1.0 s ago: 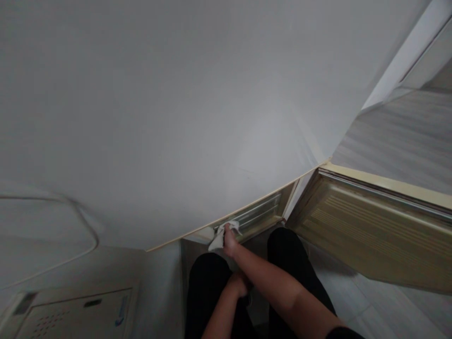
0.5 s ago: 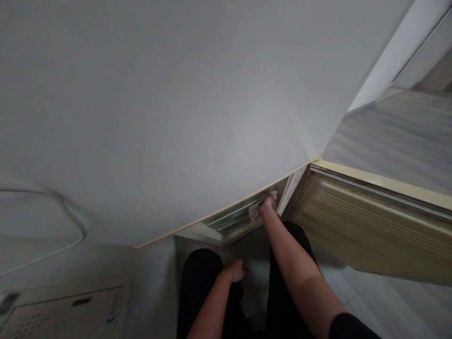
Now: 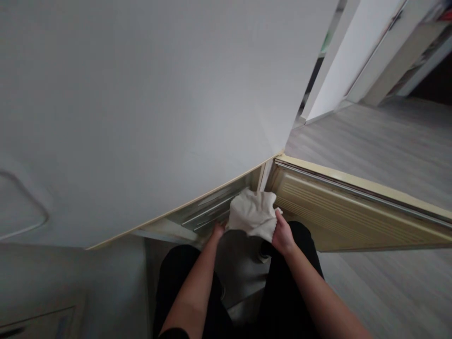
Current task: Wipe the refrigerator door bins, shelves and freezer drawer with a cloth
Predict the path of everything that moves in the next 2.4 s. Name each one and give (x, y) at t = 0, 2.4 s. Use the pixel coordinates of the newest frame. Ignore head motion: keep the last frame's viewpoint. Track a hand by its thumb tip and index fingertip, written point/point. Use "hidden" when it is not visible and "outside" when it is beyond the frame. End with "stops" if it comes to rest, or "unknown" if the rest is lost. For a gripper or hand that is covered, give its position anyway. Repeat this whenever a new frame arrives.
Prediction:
white cloth: (252, 214) (258, 241)
translucent plastic freezer drawer: (214, 224) (225, 229)
left hand: (226, 218)/(224, 217) (248, 230)/(257, 229)
right hand: (274, 211)/(263, 210) (274, 221)/(262, 227)

